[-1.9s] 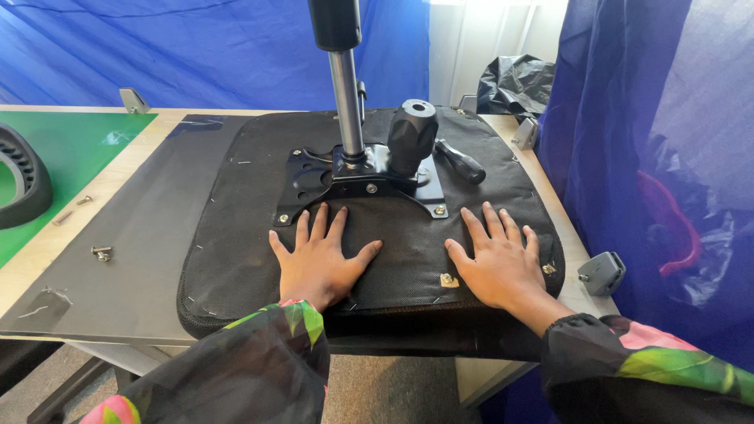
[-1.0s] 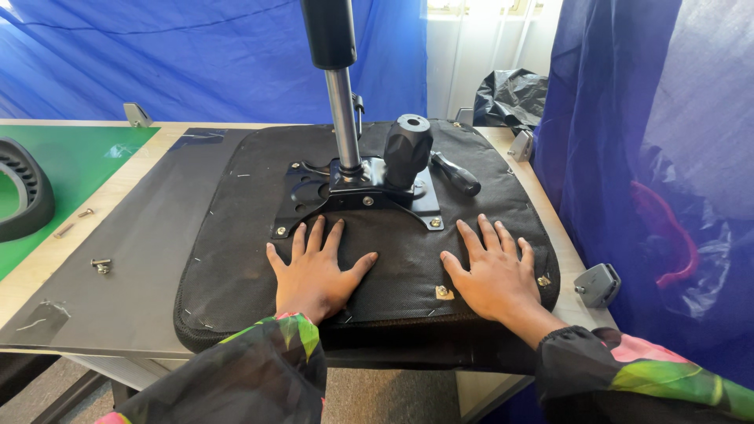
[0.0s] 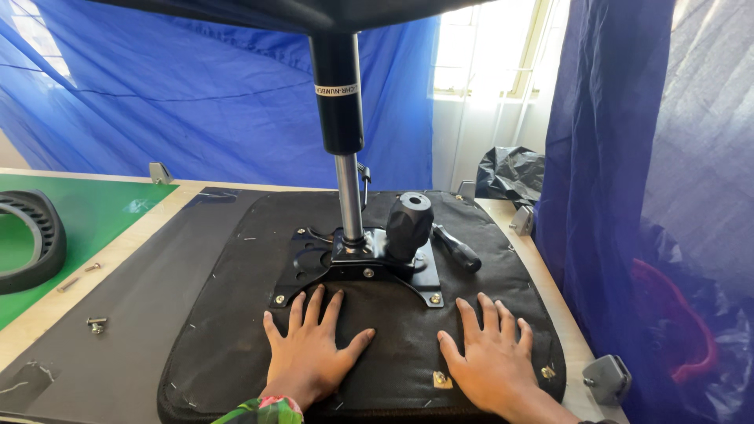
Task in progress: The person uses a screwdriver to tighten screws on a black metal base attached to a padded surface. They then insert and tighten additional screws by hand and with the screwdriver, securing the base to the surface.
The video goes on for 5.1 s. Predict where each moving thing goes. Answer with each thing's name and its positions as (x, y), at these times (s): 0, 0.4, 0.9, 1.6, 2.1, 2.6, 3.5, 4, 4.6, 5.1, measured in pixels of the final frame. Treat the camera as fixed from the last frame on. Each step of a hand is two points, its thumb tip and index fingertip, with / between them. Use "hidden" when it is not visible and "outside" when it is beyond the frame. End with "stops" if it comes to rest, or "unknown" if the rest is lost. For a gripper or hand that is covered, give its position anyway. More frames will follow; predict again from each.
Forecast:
black-handled screwdriver: (454, 247) (454, 247) (440, 255) (468, 244) (452, 240) (439, 242) (427, 243) (431, 243) stops
silver mounting screw: (435, 299) (435, 299) (435, 299) (423, 305) (421, 300) stops
left hand: (369, 334)/(337, 291) (417, 329)/(411, 300) (437, 330)/(424, 302) (431, 323)/(421, 310) (433, 321)/(422, 312) (432, 322)/(422, 311) (432, 322)/(421, 312) (432, 323)/(423, 312) (428, 321)/(421, 312) (428, 316)/(422, 308)
right hand: (440, 334)/(462, 293) (445, 299)/(490, 274) (456, 280)/(474, 275) (523, 231)/(530, 218) (489, 228)/(507, 214) (481, 233)/(513, 203) (469, 242)/(496, 204) (471, 242)/(500, 209) (473, 251)/(503, 215) (470, 246)/(498, 209)

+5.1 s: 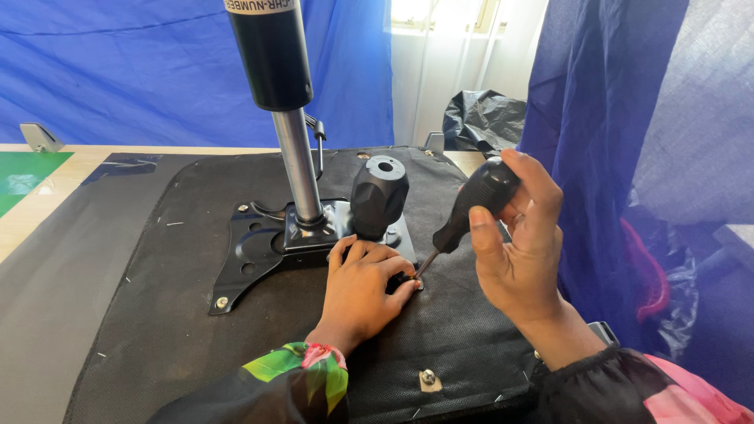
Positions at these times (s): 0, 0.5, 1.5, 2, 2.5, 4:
black-handled screwdriver: (458, 221) (448, 214) (464, 235) (448, 239) (445, 214) (454, 210)
left hand: (416, 284)/(407, 275) (425, 297)/(409, 277) (424, 296)/(409, 278) (416, 292)/(411, 279) stops
right hand: (476, 206)/(511, 158) (467, 182)/(471, 142) (497, 186)/(486, 205) (465, 181)/(450, 197) (451, 138)/(449, 168) (474, 128)/(472, 145)

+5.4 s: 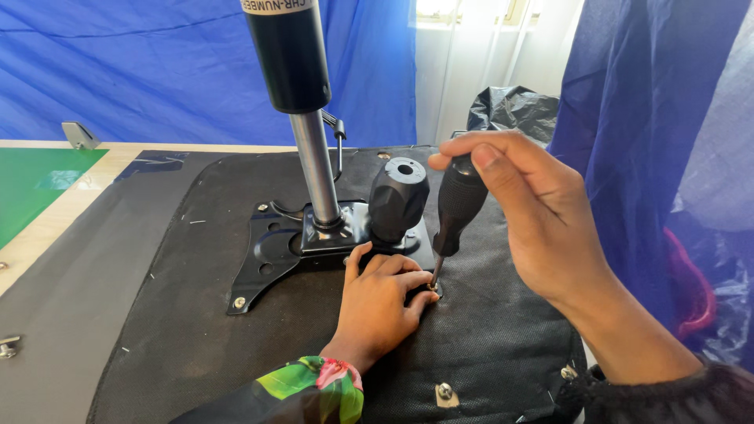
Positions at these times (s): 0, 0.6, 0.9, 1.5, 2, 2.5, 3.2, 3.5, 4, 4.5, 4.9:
black-handled screwdriver: (451, 225) (464, 223) (549, 203) (476, 269) (486, 262) (489, 264) (486, 267) (498, 260) (514, 257) (518, 250) (497, 222)
left hand: (433, 298)/(428, 285) (436, 297)/(431, 282) (439, 294)/(428, 288) (438, 290)/(424, 292) (430, 287)/(436, 291) (437, 294)/(433, 275) (419, 290)/(409, 281) (423, 296)/(421, 282) (435, 299)/(422, 276) (440, 301)/(422, 268) (438, 300)/(429, 285)
right hand: (483, 160)/(448, 156) (481, 183)/(470, 148) (589, 182)/(653, 159) (484, 285)/(521, 270) (497, 277)/(524, 271) (501, 277)/(526, 273) (497, 282)/(523, 279) (512, 274)/(546, 259) (543, 251)/(566, 244) (532, 212)/(561, 212) (486, 209)/(547, 151)

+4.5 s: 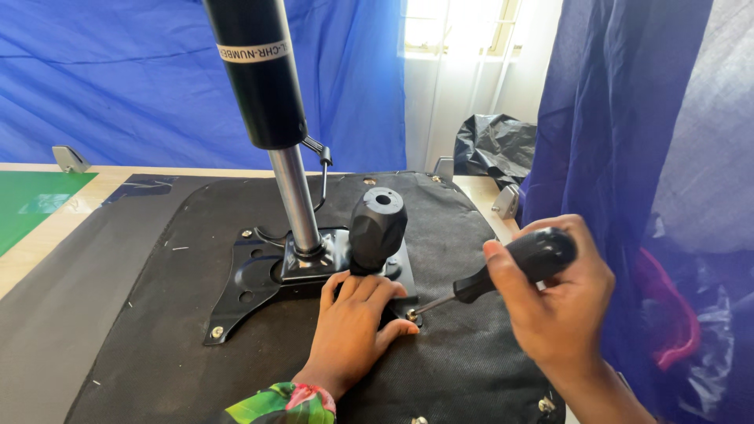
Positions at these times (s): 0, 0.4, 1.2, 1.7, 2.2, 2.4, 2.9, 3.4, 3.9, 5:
black-handled screwdriver: (485, 280) (461, 255) (430, 258) (414, 276) (454, 256) (455, 265) (463, 277) (434, 253) (431, 257) (436, 250)
left hand: (417, 328)/(400, 294) (415, 327)/(407, 311) (416, 328)/(405, 306) (416, 330)/(406, 308) stops
right hand: (499, 243)/(526, 244) (452, 241)/(507, 187) (446, 227)/(434, 198) (435, 253)/(398, 243) (492, 173)/(483, 220) (510, 193)/(484, 205) (519, 200)/(516, 251) (470, 193)/(442, 174) (457, 208)/(429, 190) (453, 195)/(438, 189)

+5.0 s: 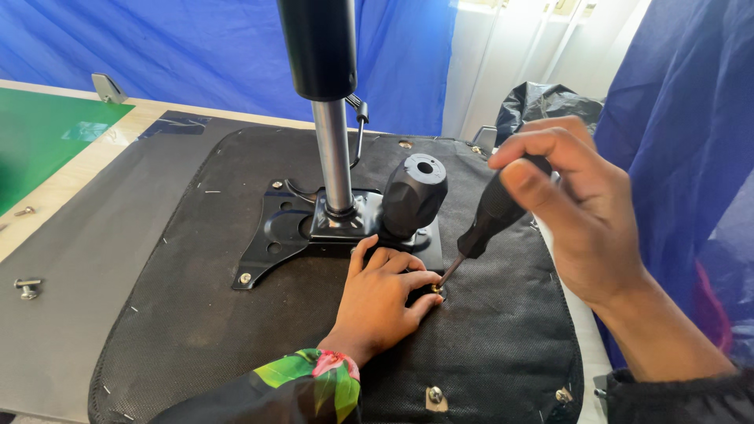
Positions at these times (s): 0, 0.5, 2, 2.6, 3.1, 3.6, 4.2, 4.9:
black-handled screwdriver: (482, 230) (467, 233) (549, 242) (542, 247) (489, 286) (471, 250) stops
left hand: (440, 302)/(436, 285) (441, 303)/(435, 285) (442, 295)/(434, 279) (438, 297)/(428, 264) (438, 299)/(429, 283) (429, 304)/(422, 262) stops
right hand: (518, 172)/(498, 163) (503, 194)/(490, 155) (591, 229)/(647, 210) (587, 236)/(641, 225) (498, 320)/(526, 304) (430, 289)/(441, 279) (433, 293)/(439, 284) (437, 297)/(435, 287)

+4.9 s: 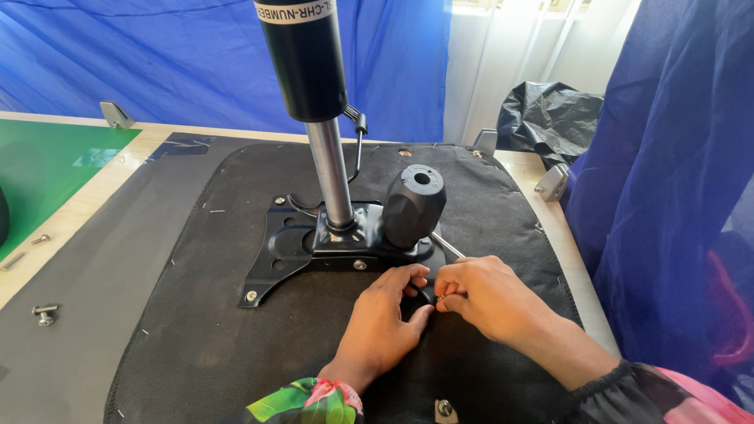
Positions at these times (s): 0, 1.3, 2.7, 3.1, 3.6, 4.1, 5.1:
right hand: (444, 305)/(442, 295) (439, 302)/(438, 279) (446, 298)/(465, 269) (442, 298)/(462, 274) (442, 300)/(457, 275) stops

